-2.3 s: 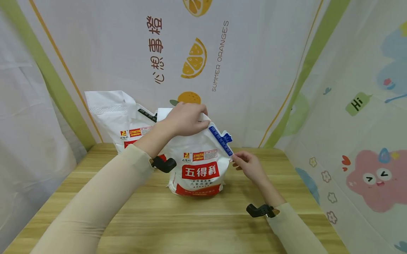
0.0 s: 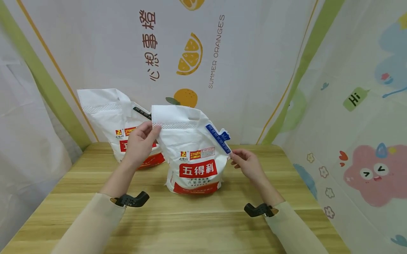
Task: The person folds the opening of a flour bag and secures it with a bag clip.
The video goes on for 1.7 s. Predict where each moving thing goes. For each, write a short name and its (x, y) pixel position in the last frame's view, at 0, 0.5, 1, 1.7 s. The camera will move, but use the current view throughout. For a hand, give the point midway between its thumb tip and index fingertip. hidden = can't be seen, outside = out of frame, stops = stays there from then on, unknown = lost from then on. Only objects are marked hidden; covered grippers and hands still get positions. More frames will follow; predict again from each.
left hand: (158, 125) (157, 130) (157, 139) (155, 132)

